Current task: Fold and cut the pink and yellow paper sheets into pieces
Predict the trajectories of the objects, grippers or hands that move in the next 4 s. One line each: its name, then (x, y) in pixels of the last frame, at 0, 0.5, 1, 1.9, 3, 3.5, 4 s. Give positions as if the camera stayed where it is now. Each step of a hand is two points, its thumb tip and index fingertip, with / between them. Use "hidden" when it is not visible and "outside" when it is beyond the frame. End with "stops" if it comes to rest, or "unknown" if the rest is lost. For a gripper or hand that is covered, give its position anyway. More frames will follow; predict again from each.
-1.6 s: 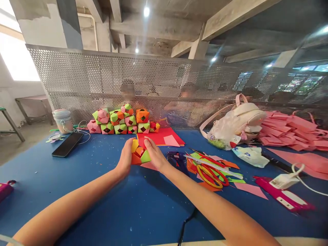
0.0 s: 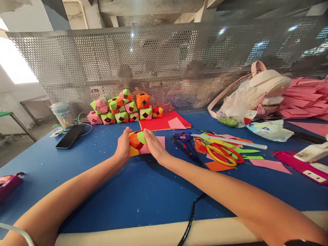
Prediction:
multicolored origami ball: (137, 142) (139, 140) (121, 139) (76, 106) (87, 110) (85, 111) hidden
right hand: (144, 130)/(138, 131) (145, 130)/(140, 131) (123, 132)/(129, 130) (75, 107)/(80, 100) (87, 110)/(91, 103) (86, 111)/(86, 108) (79, 113)/(77, 108)

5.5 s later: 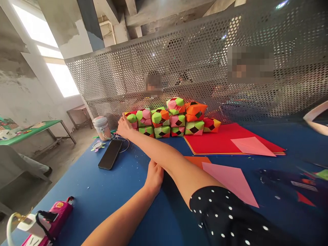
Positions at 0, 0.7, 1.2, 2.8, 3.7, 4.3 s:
multicolored origami ball: (130, 120) (137, 115) (129, 115) stops
blue hot glue gun: (279, 181) (279, 181) (279, 181) (301, 178) (145, 150) (141, 152)
left hand: (167, 158)/(170, 156) (164, 153)/(166, 154) (174, 153)/(172, 154) unknown
right hand: (116, 131)/(119, 126) (118, 129)/(119, 120) (183, 210)/(181, 212) (312, 187)/(307, 186) (141, 152)/(146, 160) (139, 161)/(141, 159)

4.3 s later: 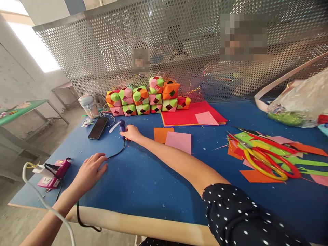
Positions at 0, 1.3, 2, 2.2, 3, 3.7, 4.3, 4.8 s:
pink paper square: (179, 142) (179, 142) (174, 135) (173, 135) (160, 130) (154, 131) (158, 133) (152, 134)
orange paper square: (161, 135) (161, 135) (161, 135) (161, 135) (168, 123) (171, 130) stops
creased pink paper piece: (206, 119) (206, 119) (206, 119) (206, 119) (206, 119) (206, 119) (222, 104) (226, 108)
left hand: (107, 164)/(108, 161) (136, 156)/(134, 157) (191, 148)/(189, 146) (192, 146)/(191, 145) (177, 135)/(176, 133) (171, 132)/(169, 134) (162, 122)/(163, 122) (175, 136)/(170, 127)
right hand: (120, 134)/(122, 133) (193, 139)/(193, 126) (232, 143)/(228, 143) (237, 148)/(227, 149) (230, 144)/(226, 135) (262, 122)/(252, 119) (229, 104)/(228, 107) (220, 108)/(222, 103)

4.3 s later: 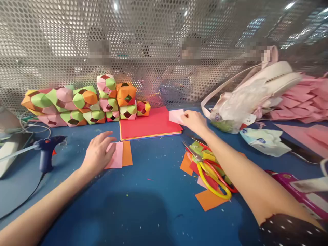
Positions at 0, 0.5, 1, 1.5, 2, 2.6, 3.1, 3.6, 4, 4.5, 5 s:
pink paper square: (113, 155) (104, 157) (108, 158) (98, 153) (87, 147) stops
orange paper square: (126, 153) (126, 154) (117, 156) (103, 155) (107, 144) (101, 157) stops
creased pink paper piece: (177, 116) (180, 122) (183, 124) stops
left hand: (113, 144)/(115, 142) (132, 160)/(126, 146) (114, 145)/(116, 143) (106, 138)/(108, 136) (112, 147)/(115, 145) (125, 138)/(126, 135) (127, 136)/(127, 135) (129, 136)/(127, 135) (128, 134)/(127, 135) (125, 132)/(128, 134) (124, 130)/(126, 131)
right hand: (182, 117)/(182, 119) (176, 122)/(177, 116) (119, 176)/(120, 160) (100, 161)/(104, 143) (111, 167)/(111, 151) (146, 136)/(145, 129) (147, 136)/(145, 130) (146, 134)/(145, 129) (145, 135)/(142, 135) (143, 135)/(142, 136) (134, 137)/(137, 139)

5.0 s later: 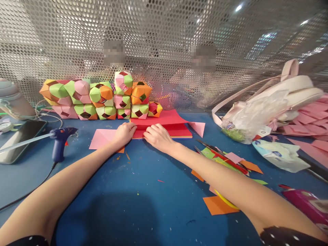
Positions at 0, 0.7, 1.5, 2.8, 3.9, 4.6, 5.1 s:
large red paper sheet: (177, 131) (177, 131) (174, 133) (170, 131) (170, 178) (163, 195) (163, 195)
left hand: (135, 127)/(137, 129) (134, 129)/(136, 131) (138, 131)/(140, 132) (138, 130)/(143, 125) (139, 129)/(143, 126) (141, 129)/(143, 126) (148, 133)/(144, 126)
right hand: (145, 135)/(147, 138) (149, 133)/(149, 136) (147, 135)/(143, 137) (153, 136)/(146, 135) (174, 225)/(160, 218) (163, 136)/(162, 135) (163, 133)/(165, 136)

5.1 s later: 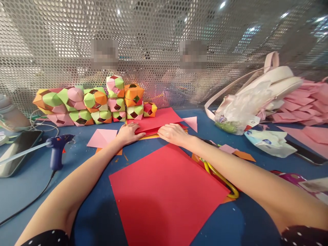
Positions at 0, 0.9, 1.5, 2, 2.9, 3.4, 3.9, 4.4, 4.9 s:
right hand: (159, 133)/(162, 135) (162, 134)/(161, 137) (159, 137)/(157, 139) (161, 136)/(158, 138) (159, 135)/(158, 133) (159, 133)/(159, 135) (157, 129)/(156, 133) stops

